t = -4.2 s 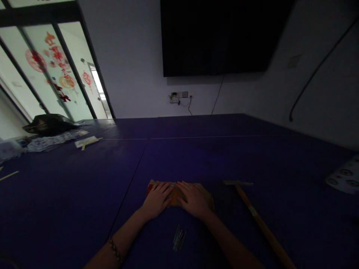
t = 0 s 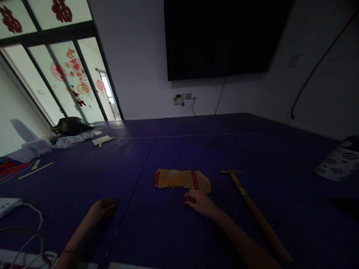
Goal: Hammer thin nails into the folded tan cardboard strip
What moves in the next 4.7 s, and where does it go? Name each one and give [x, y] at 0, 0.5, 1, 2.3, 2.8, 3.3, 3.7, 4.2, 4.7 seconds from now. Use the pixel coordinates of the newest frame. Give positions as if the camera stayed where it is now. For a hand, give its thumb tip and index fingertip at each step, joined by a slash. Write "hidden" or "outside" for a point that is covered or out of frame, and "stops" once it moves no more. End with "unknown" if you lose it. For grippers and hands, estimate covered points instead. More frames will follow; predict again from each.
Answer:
single thin nail: hidden hidden hidden [185, 193] [183, 190] [189, 178] [197, 181] stops
right hand: [186, 203]/[183, 202] [186, 203]/[183, 202] [186, 202]/[183, 202] [182, 194]/[183, 204] [182, 194]/[181, 206] [196, 184]/[191, 181] [197, 187]/[199, 175] [198, 187]/[199, 177] [200, 186]/[199, 177]

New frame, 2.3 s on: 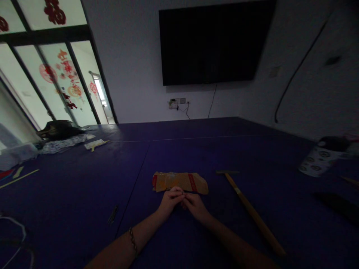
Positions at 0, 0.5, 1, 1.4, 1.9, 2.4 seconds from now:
single thin nail: [183, 195] [180, 193] [186, 180] [194, 183] stops
left hand: [185, 197]/[184, 202] [182, 195]/[183, 197] [186, 181]/[187, 182] [194, 182]/[196, 183] stops
right hand: [180, 197]/[181, 207] [180, 196]/[179, 209] [193, 186]/[188, 183] [194, 189]/[196, 177] [195, 189]/[195, 180] [197, 188]/[196, 179]

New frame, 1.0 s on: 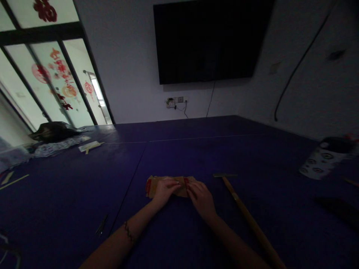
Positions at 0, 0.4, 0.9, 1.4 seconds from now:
single thin nail: [181, 185] [190, 186] stops
left hand: [181, 186]/[182, 187] [191, 186]/[192, 187] stops
right hand: [188, 190]/[184, 187] [190, 193]/[192, 180] stops

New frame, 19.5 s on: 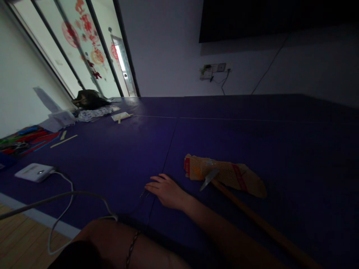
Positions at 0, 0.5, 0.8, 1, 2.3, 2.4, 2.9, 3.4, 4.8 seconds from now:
wooden-handled hammer: [243, 208] [243, 208] [243, 208] [248, 206] [284, 191] [282, 193] [277, 197] [274, 196] [290, 196]
right hand: [155, 194]/[143, 189] [154, 196]/[145, 195] [157, 183]/[148, 182] [190, 182]/[182, 183] [288, 198]/[273, 200] [284, 200]/[272, 201] [275, 202]/[267, 204] [272, 203]/[265, 206] [288, 208]/[281, 213]

